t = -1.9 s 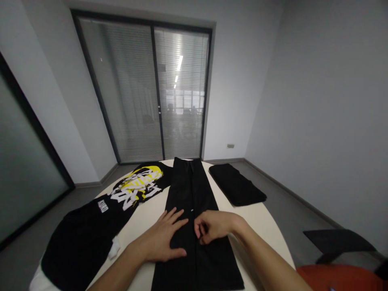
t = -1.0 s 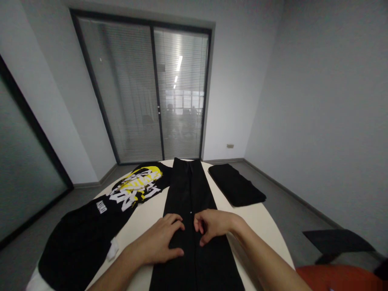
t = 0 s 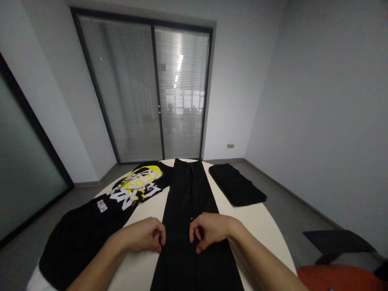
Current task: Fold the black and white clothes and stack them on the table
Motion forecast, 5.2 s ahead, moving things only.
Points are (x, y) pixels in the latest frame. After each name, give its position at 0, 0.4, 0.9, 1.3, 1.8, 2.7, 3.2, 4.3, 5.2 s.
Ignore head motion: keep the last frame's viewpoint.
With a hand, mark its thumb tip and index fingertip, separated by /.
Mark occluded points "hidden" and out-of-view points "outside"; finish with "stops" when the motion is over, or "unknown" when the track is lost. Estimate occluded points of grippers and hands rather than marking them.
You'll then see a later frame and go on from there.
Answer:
black trousers: (193, 222) (193, 221) (193, 222) (192, 221) (191, 210) (190, 221) (189, 211) (196, 235) (198, 237)
left hand: (159, 254)/(164, 248) (157, 256)/(163, 251) (164, 245)/(167, 243) (162, 259)/(164, 253) (171, 204)/(168, 205) (173, 229)/(175, 215) (173, 209)/(169, 195) unknown
right hand: (200, 260)/(193, 244) outside/(192, 260) outside/(195, 274) outside/(199, 276) (200, 195)/(199, 194) (213, 223)/(203, 211) (203, 199)/(200, 192) (207, 203)/(206, 200) (206, 193)/(206, 187)

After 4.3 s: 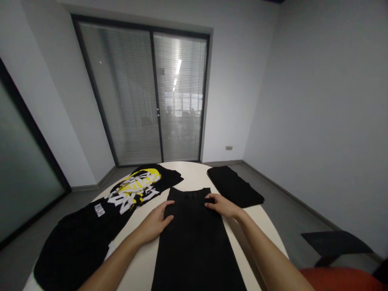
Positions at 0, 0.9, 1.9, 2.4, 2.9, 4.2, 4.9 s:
black trousers: (194, 238) (196, 240) (194, 242) (192, 242) (192, 242) (187, 239) (189, 231)
right hand: (205, 205)/(204, 203) (204, 195)/(204, 190) (189, 231)/(186, 206) (204, 198)/(206, 190) (205, 203)/(207, 204) (212, 219)/(209, 213) (217, 237)/(213, 229)

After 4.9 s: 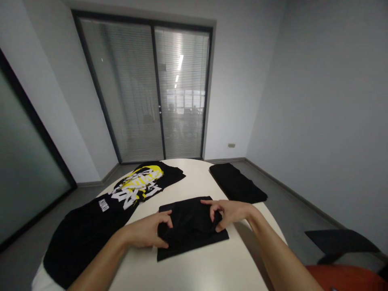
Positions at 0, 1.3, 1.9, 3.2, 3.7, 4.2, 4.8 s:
black trousers: (191, 227) (194, 216) (194, 219) (233, 180) stops
black T-shirt with yellow and white print: (110, 209) (110, 209) (110, 209) (110, 209) (110, 209) (111, 207) (123, 204)
left hand: (165, 250)/(172, 232) (191, 235)/(195, 215) (195, 231)/(192, 208) (191, 226)/(187, 207) (186, 220)/(184, 204) (136, 198)/(137, 192) (154, 194)/(157, 189)
right hand: (219, 234)/(215, 225) (200, 196)/(209, 202) (201, 202)/(203, 199) (231, 166)/(234, 162) (218, 171)/(220, 167) (202, 195)/(201, 193) (194, 203)/(194, 192)

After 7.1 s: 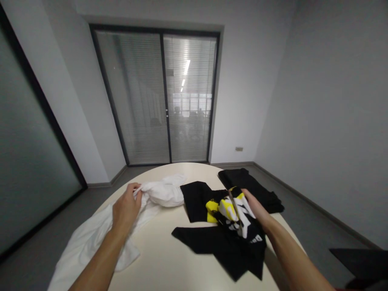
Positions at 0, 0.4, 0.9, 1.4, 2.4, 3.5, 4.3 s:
black T-shirt with yellow and white print: (227, 225) (219, 229) (209, 235) (203, 245) (198, 231) (198, 236) (194, 247)
left hand: (139, 190)/(139, 188) (149, 209)/(138, 190) (147, 195)/(140, 185) (178, 221)/(178, 204) (157, 198)/(161, 197) (192, 214)/(193, 210) (175, 208)/(181, 212)
right hand: (237, 189)/(233, 196) (213, 227)/(211, 213) (206, 238)/(198, 218) (205, 220)/(206, 206) (220, 207)/(218, 199) (213, 209)/(207, 195) (206, 232)/(203, 235)

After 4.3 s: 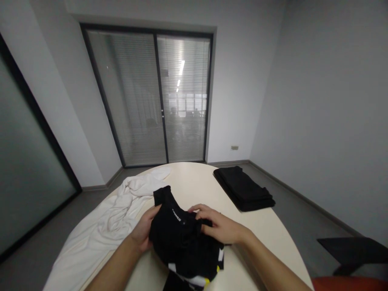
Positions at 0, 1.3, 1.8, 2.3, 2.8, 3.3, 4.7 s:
black T-shirt with yellow and white print: (187, 241) (192, 237) (193, 232) (195, 232) (190, 219) (189, 218) (189, 201)
left hand: (169, 206)/(175, 209) (163, 204)/(167, 192) (160, 199)/(156, 191) (166, 229)/(179, 205) (157, 200)/(155, 191) (184, 243)/(189, 243) (174, 210)/(177, 211)
right hand: (198, 227)/(196, 230) (214, 205)/(208, 199) (215, 202)/(212, 190) (215, 226)/(200, 203) (214, 204)/(214, 181) (220, 220)/(217, 215) (222, 191)/(214, 186)

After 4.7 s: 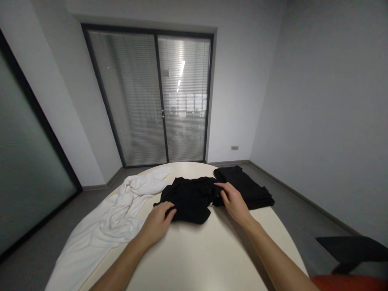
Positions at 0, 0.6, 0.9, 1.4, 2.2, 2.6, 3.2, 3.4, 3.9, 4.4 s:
black T-shirt with yellow and white print: (189, 200) (194, 208) (194, 209) (194, 231) (195, 241) (196, 242) (194, 241) (194, 241) (193, 241) (193, 231)
left hand: (175, 209)/(177, 209) (157, 192)/(156, 191) (157, 193)/(158, 191) (170, 246)/(167, 255) (174, 214)/(176, 210) (168, 215)/(172, 208) (157, 202)/(159, 195) (149, 198)/(151, 197) (151, 197)/(152, 196) (149, 181)/(150, 185)
right hand: (222, 190)/(214, 185) (225, 195)/(218, 192) (204, 236)/(201, 221) (221, 253)/(216, 250) (207, 241)/(205, 233) (219, 199)/(220, 191) (219, 208)/(217, 197) (225, 201)/(220, 191) (222, 199)/(220, 196) (228, 181)/(223, 175)

